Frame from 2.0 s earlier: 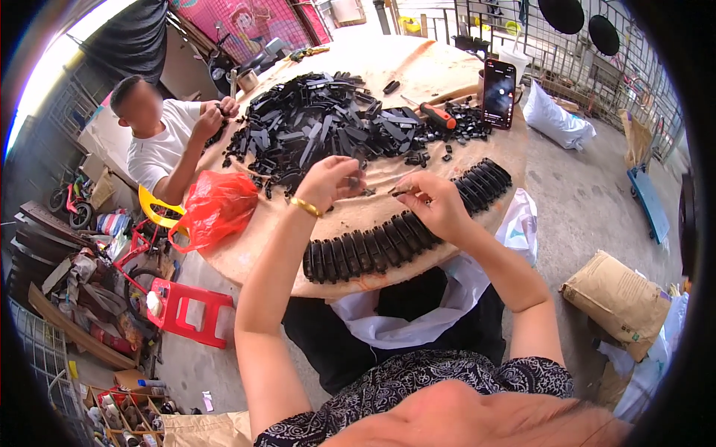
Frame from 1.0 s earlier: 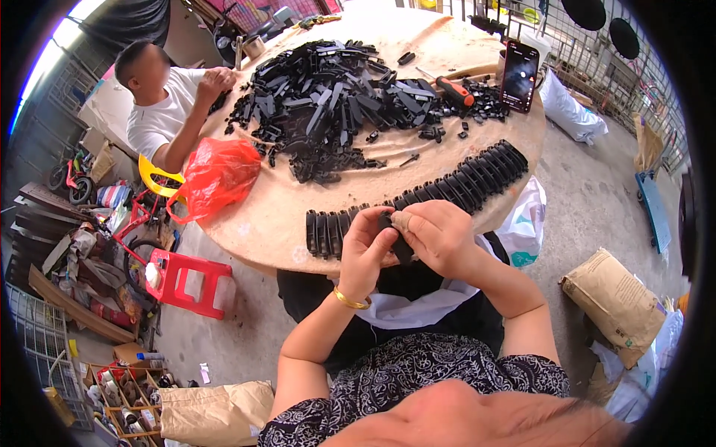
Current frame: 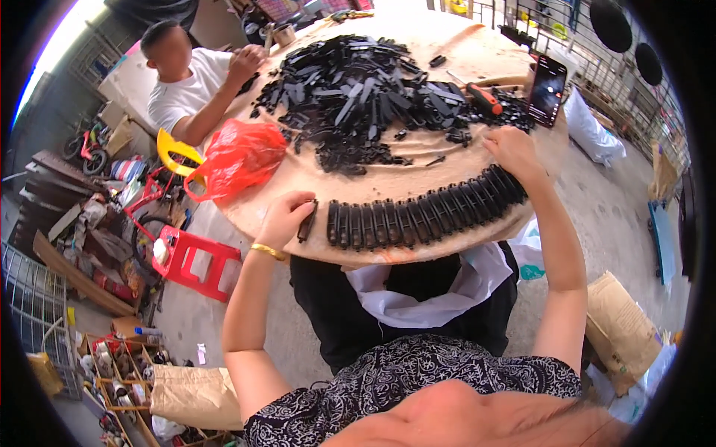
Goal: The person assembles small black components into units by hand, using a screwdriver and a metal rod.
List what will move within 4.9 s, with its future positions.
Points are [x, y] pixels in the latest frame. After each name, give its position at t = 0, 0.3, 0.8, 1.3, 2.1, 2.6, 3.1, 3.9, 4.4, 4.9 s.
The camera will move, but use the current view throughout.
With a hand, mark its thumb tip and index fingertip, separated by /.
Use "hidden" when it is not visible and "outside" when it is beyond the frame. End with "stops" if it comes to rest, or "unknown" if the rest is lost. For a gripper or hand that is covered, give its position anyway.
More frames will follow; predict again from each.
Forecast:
black plastic clip: [307, 221] [313, 225] [328, 224] stops
black plastic clip: hidden hidden hidden [335, 129] [438, 241] [435, 241] [336, 201] [319, 224] stops
left hand: [309, 205]/[312, 197] [317, 206]/[319, 198] [329, 136]/[322, 125] [340, 134]/[330, 124] [425, 234]/[435, 212] [428, 237]/[432, 214] [326, 208]/[326, 186] [317, 178]/[312, 176] [352, 112]/[338, 107] [421, 210]/[426, 194]
right hand: [488, 142]/[491, 139] [485, 145]/[494, 138] [481, 140]/[488, 134] [480, 186]/[482, 176] [445, 235]/[447, 224] [442, 249]/[440, 225] [475, 200]/[481, 183] [487, 134]/[492, 131] [473, 199]/[482, 195] [434, 218]/[439, 210]

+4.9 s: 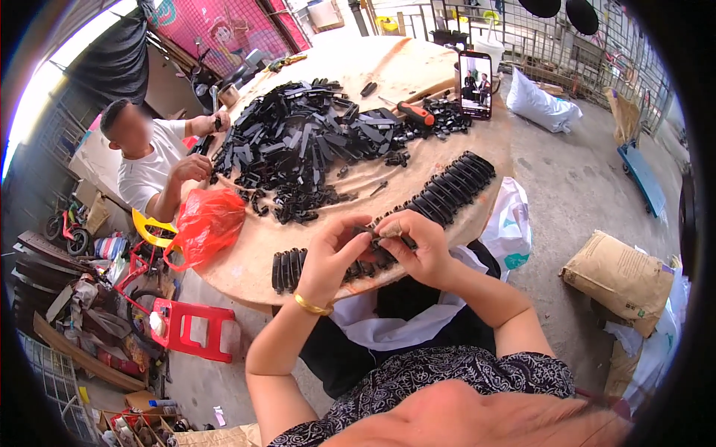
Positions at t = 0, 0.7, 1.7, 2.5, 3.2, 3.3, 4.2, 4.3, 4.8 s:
black plastic clip: [367, 235] [376, 261] [366, 262] [267, 275] hidden hidden [268, 272] stops
left hand: [369, 239]/[372, 223] [372, 250]/[383, 232] [372, 260]/[369, 234] [274, 255]/[276, 255] [324, 158]/[306, 160] [333, 160]/[310, 160] [369, 250]/[388, 231] [370, 251]/[389, 231] [381, 263]/[383, 236]
right hand: [383, 243]/[385, 235] [394, 243]/[394, 235] [383, 280]/[373, 251] [415, 152]/[412, 148] [410, 212]/[416, 209] [414, 226]/[416, 220] [409, 230]/[406, 220] [410, 230]/[410, 220] [400, 249]/[399, 233]

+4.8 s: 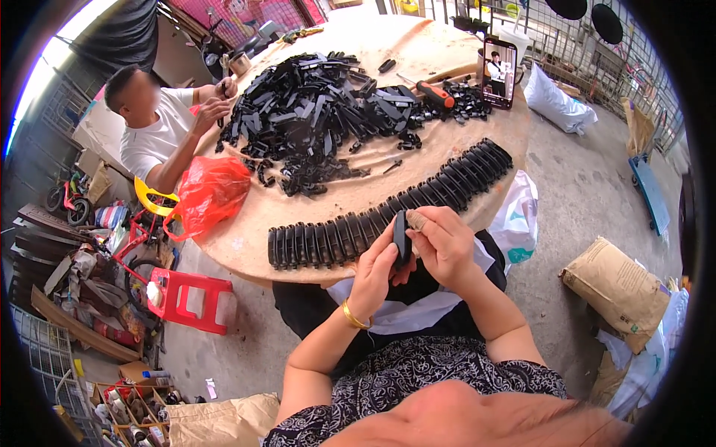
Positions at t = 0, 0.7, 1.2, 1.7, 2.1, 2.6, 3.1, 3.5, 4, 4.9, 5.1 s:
black plastic clip: [401, 238] [300, 231] [265, 243] stops
black plastic clip: hidden hidden hidden hidden [333, 226] [355, 264] [348, 249] [360, 255] [363, 248] [256, 238] [256, 245]
left hand: [390, 244]/[394, 216] [300, 239]/[300, 218] [259, 235]/[257, 231] [284, 220]/[274, 206] [324, 219]/[338, 203] [348, 246]/[361, 244] [346, 237]/[365, 224] [363, 246]/[366, 221] [376, 248]/[371, 221] [259, 231]/[258, 220] [254, 227]/[258, 213]
right hand: [412, 231]/[413, 214] [448, 231]/[448, 211] [432, 127]/[431, 121] [397, 112]/[408, 114] [362, 219]/[372, 223] [421, 129]/[422, 124] [402, 147]/[401, 142] [386, 236]/[378, 224] [387, 260]/[374, 235] [433, 120]/[432, 115] [427, 124]/[435, 115]

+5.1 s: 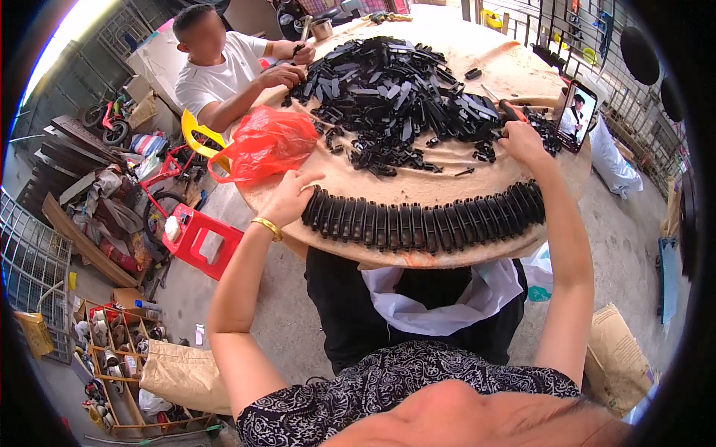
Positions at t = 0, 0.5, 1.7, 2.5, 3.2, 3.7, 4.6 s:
black plastic clip: hidden hidden [445, 202] [449, 233] [450, 236] [435, 227] hidden
left hand: [307, 189]/[315, 176] [353, 158]/[352, 151] [448, 221]/[456, 201] [444, 231]/[454, 208] [447, 237]/[456, 214] [440, 240]/[442, 207] [303, 185]/[296, 182]
right hand: [499, 141]/[508, 135] [504, 133]/[504, 122] [466, 218]/[463, 207] [471, 228]/[470, 214] [469, 235]/[469, 220] [456, 254]/[460, 222] [502, 112]/[508, 108]

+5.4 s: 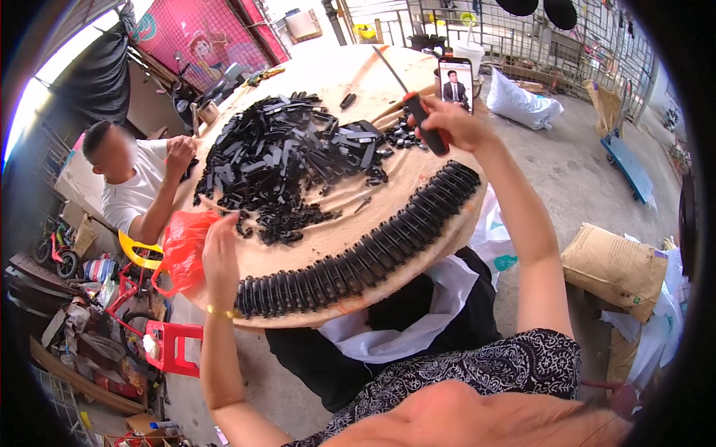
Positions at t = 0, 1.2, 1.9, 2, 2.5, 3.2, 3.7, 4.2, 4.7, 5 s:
orange and black screwdriver: [416, 108] [451, 107] [460, 114] [454, 112] [455, 116] [453, 120] [442, 127] [420, 134] [416, 132] [402, 137]
left hand: [224, 227]/[234, 217] [464, 109]/[465, 127] [471, 117]/[462, 130] [465, 114]/[459, 133] [465, 116]/[459, 137] [464, 124]/[454, 139] [455, 127]/[451, 149] [437, 129]/[434, 145] [429, 124]/[427, 148] [419, 130]/[423, 152]
right hand: [423, 119]/[407, 102] [439, 129]/[442, 132] [440, 130]/[443, 132] [436, 132]/[439, 135] [433, 138]/[437, 137] [433, 144]/[434, 142] [424, 151]/[426, 154] [406, 152]/[407, 153] [401, 155]/[404, 152] [393, 162]/[397, 157]

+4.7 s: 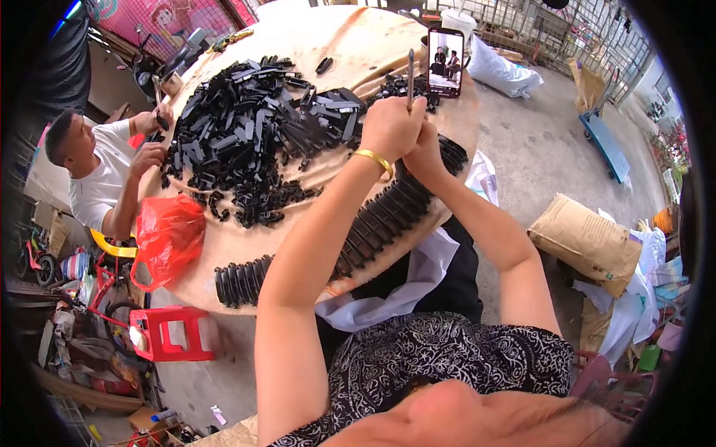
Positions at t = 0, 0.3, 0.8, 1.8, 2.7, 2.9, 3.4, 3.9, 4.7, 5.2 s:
orange and black screwdriver: [409, 110] [397, 115] [405, 124] [370, 131] [339, 153] [348, 148] [339, 154] [335, 165] [319, 176] [289, 184]
left hand: [420, 99]/[415, 122] [409, 104]/[410, 126] [417, 115]/[414, 137] [386, 123]/[391, 143] [351, 141]/[363, 160] [359, 139]/[364, 158] [347, 145]/[353, 162] [341, 154]/[345, 174] [322, 169]/[328, 182] [294, 171]/[307, 191]
right hand: [387, 129]/[390, 125] [379, 136]/[383, 131] [381, 142]/[386, 136] [357, 155]/[360, 149] [334, 177]/[335, 169] [331, 176]/[336, 165] [323, 186]/[326, 177] [317, 194]/[319, 185] [301, 206]/[304, 198] [281, 212]/[288, 207]

